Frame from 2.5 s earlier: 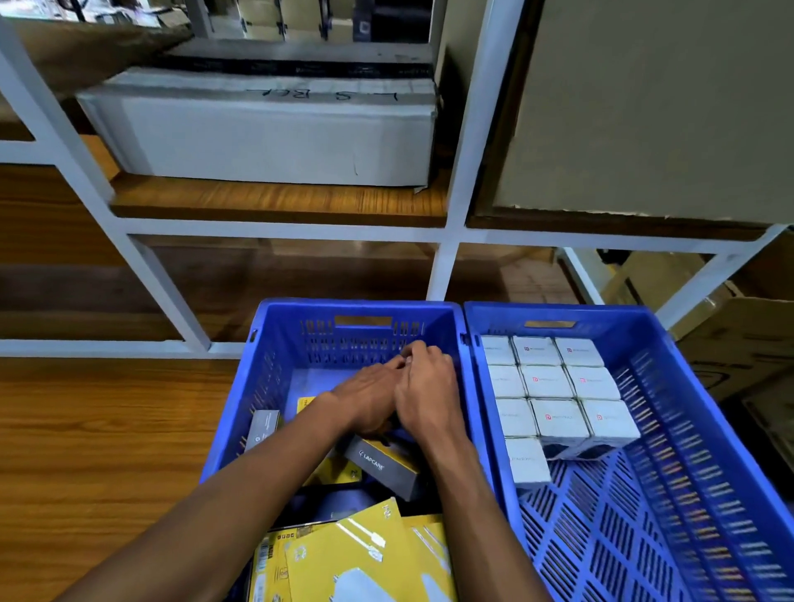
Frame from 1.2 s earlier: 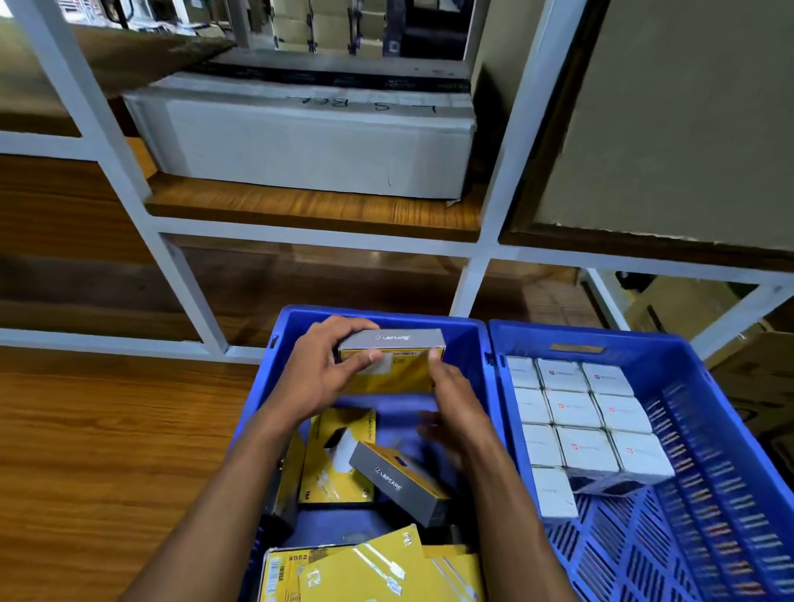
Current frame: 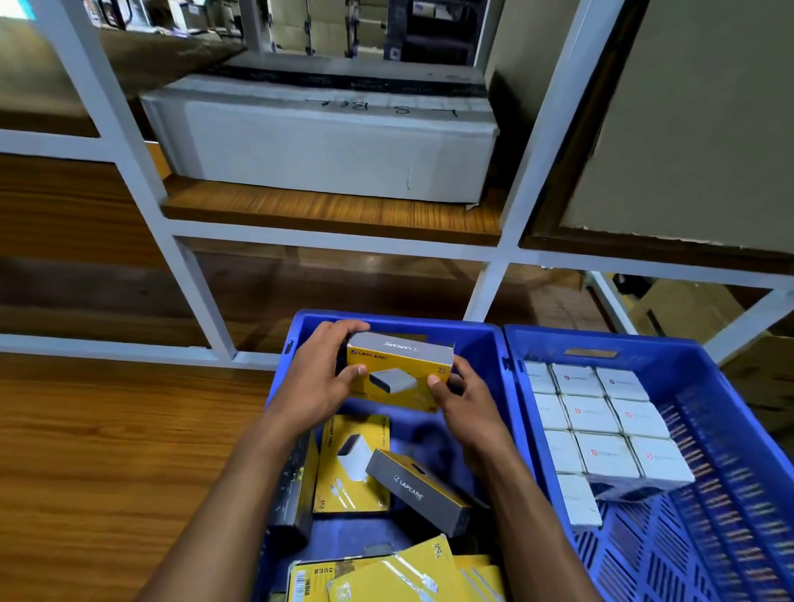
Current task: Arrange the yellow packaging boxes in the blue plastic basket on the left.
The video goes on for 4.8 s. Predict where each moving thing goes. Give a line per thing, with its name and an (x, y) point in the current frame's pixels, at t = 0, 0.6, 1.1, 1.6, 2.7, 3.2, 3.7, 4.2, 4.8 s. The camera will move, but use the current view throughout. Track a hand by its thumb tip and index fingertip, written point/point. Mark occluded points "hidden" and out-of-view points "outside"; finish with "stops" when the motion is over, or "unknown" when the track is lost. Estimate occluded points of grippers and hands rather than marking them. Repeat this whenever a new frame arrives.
yellow and grey charger box: (398, 371) (370, 392) (374, 394) (355, 431) stops
yellow and grey charger box: (419, 492) (419, 492) (419, 492) (419, 492) (422, 434) (438, 369) (440, 367) (426, 353) (428, 368)
left hand: (364, 366)/(368, 323) (332, 372)/(343, 347) (337, 376)/(339, 367) (342, 428)/(348, 399) (364, 375)/(370, 384) (386, 343)/(400, 319) (392, 341)/(404, 332) (382, 337)/(387, 330) (395, 363)/(395, 344)
right hand: (428, 376)/(429, 356) (400, 367)/(403, 382) (391, 395)/(383, 383) (403, 401)/(389, 408) (426, 379)/(434, 391) (416, 357)/(424, 360) (433, 375)/(428, 367) (483, 311)/(461, 301) (452, 360)/(454, 333)

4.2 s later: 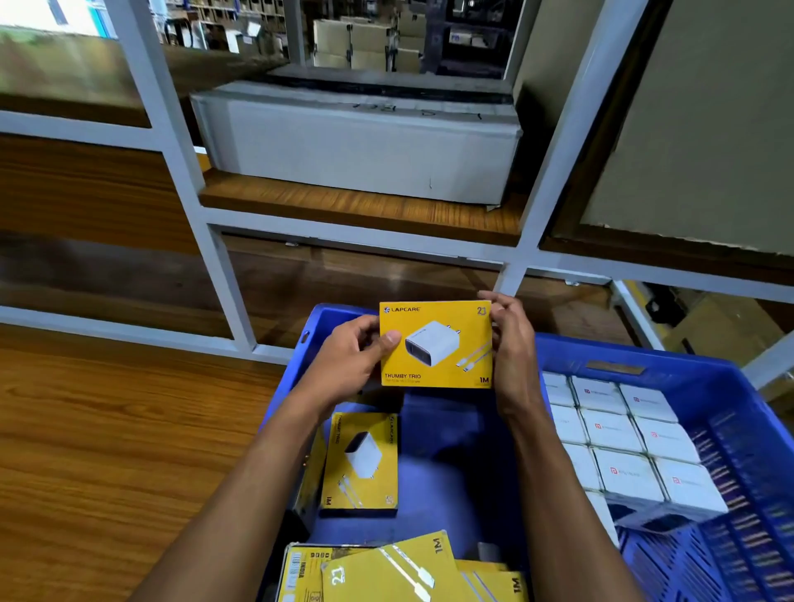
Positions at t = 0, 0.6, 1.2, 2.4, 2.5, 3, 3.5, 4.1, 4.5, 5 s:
yellow and grey charger box: (437, 344) (441, 361) (436, 385) (433, 394) stops
yellow and grey charger box: (361, 460) (361, 460) (361, 460) (359, 487) (358, 495) (362, 512) (377, 455) (412, 354) (411, 332) (404, 366)
left hand: (396, 330)/(401, 325) (407, 360)/(409, 342) (397, 373)/(411, 360) (354, 328)/(377, 337) (357, 329)/(380, 339) (363, 330)/(384, 343) (363, 327)/(383, 341) (400, 328)/(391, 320) (390, 326)/(387, 330) (409, 345)/(386, 301)
right hand: (498, 309)/(477, 299) (465, 360)/(469, 333) (472, 371)/(466, 363) (382, 489)/(383, 440) (374, 492)/(378, 454) (366, 510)/(374, 472) (390, 426)/(398, 414) (444, 332)/(436, 336) (419, 359)/(420, 335) (415, 372)/(418, 346)

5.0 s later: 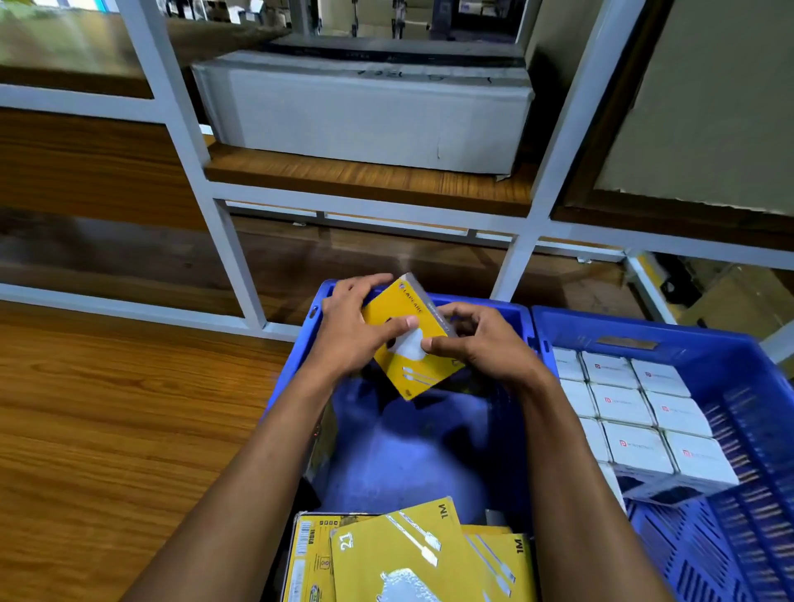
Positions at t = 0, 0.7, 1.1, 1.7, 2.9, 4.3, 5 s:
yellow and grey charger box: (412, 336) (401, 361) (383, 364) (349, 357) stops
yellow and grey charger box: (321, 443) (321, 443) (321, 443) (321, 443) (339, 431) (437, 340) (451, 354)
left hand: (417, 318)/(393, 275) (369, 359)/(381, 329) (376, 371)/(372, 344) (360, 405)/(385, 384) (352, 314)/(375, 305) (393, 321)/(400, 295) (421, 341)/(432, 311)
right hand: (424, 345)/(426, 320) (433, 352)/(447, 355) (423, 387)/(423, 395) (409, 398)/(411, 395) (356, 426)/(347, 397) (471, 317)/(463, 281) (470, 343)/(457, 316)

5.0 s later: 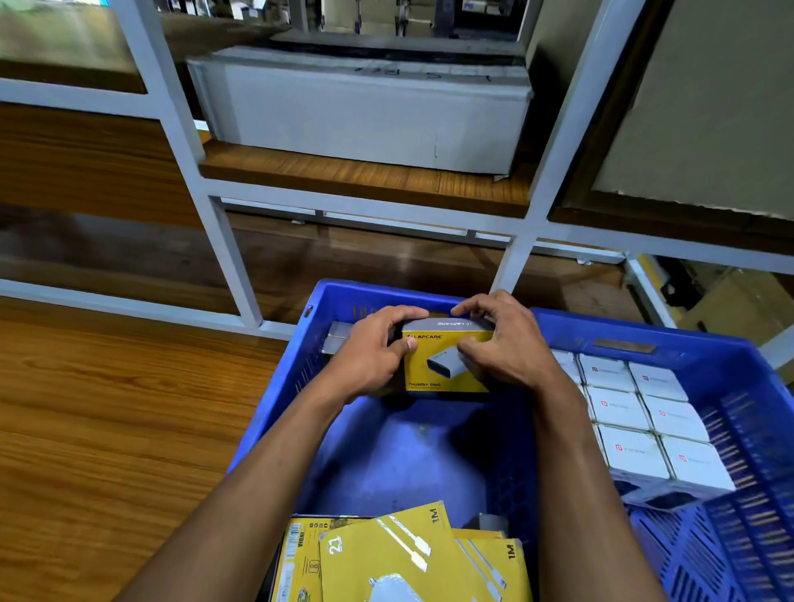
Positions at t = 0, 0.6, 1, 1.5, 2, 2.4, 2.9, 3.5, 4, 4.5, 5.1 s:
yellow and grey charger box: (445, 356) (446, 362) (444, 371) (460, 377) stops
yellow and grey charger box: (391, 562) (391, 562) (391, 562) (391, 562) (391, 562) (391, 562) outside (421, 526) (416, 364) (423, 363) (390, 382)
left hand: (416, 342)/(428, 312) (418, 353)/(433, 325) (412, 360)/(431, 342) (406, 421)/(400, 418) (403, 400)/(415, 407) (406, 354)/(414, 372) (404, 356)/(415, 374) (402, 346)/(411, 362) (383, 294)/(400, 328) (417, 339)/(415, 325) (388, 381)/(394, 348)
right hand: (465, 344)/(453, 317) (464, 361)/(455, 329) (476, 359)/(461, 356) (459, 411)/(461, 397) (430, 439)/(435, 431) (378, 474)/(376, 476) (380, 531)/(356, 475) (389, 441)/(376, 414) (453, 322)/(445, 315) (451, 310)/(442, 328) (424, 386)/(438, 383)

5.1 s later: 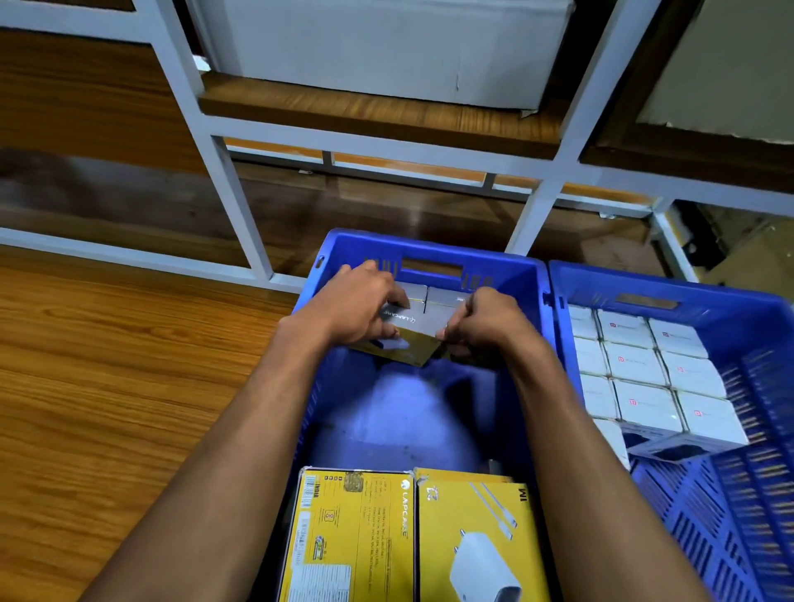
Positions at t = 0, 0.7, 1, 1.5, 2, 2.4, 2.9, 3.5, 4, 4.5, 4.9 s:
yellow and grey charger box: (403, 334) (388, 339) (391, 346) (352, 386) stops
yellow and grey charger box: (350, 540) (350, 540) (350, 540) (350, 540) (350, 539) (329, 543) (396, 414) (441, 387) (474, 369) (470, 335) (464, 332)
left hand: (401, 333)/(408, 301) (369, 320)/(369, 320) (380, 340)/(372, 325) (414, 450)/(381, 473) (380, 503)/(353, 460) (348, 512)/(341, 468) (351, 468)/(358, 348) (375, 437)/(384, 338) (432, 370)/(453, 304) (441, 330)/(453, 288) (438, 326)/(451, 284)
right hand: (437, 339)/(452, 336) (418, 333)/(432, 326) (411, 336)/(430, 343) (406, 390)/(413, 420) (370, 553)/(379, 475) (394, 525)/(395, 418) (467, 457)/(468, 414) (484, 447)/(534, 360) (541, 343)/(534, 355) (531, 334)/(531, 313) (531, 363)/(526, 320)

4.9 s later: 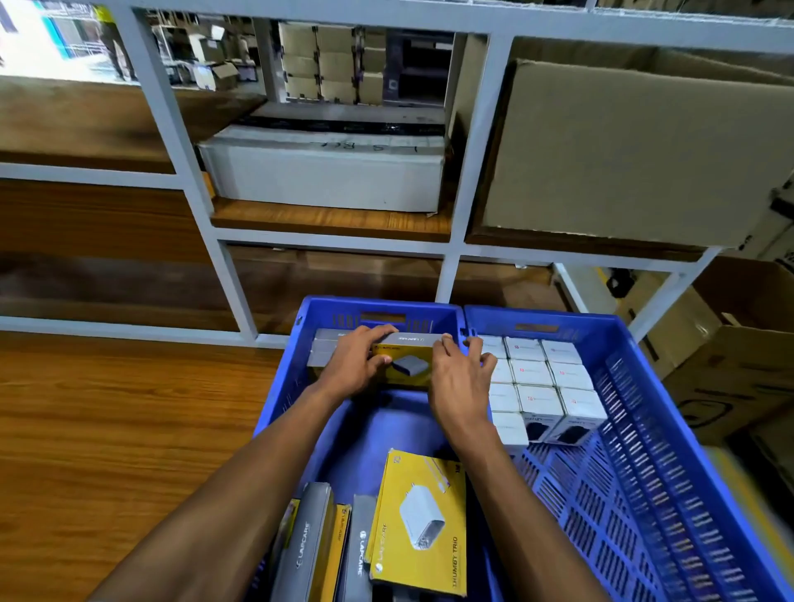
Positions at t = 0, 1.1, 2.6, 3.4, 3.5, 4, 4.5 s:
yellow and grey charger box: (406, 360) (411, 373) (419, 374) stops
yellow and grey charger box: (419, 520) (419, 520) (414, 499) (361, 395) (358, 389) stops
left hand: (389, 359)/(395, 328) (374, 376)/(383, 360) (396, 567)/(391, 442) (327, 400)/(323, 353) (321, 396)/(328, 357) (321, 382)/(323, 369) (326, 396)/(332, 385)
right hand: (450, 375)/(445, 347) (423, 390)/(429, 379) (393, 421)/(414, 442) (384, 379)/(389, 362) (380, 387)/(386, 366) (374, 397)/(381, 374) (381, 404)/(380, 380)

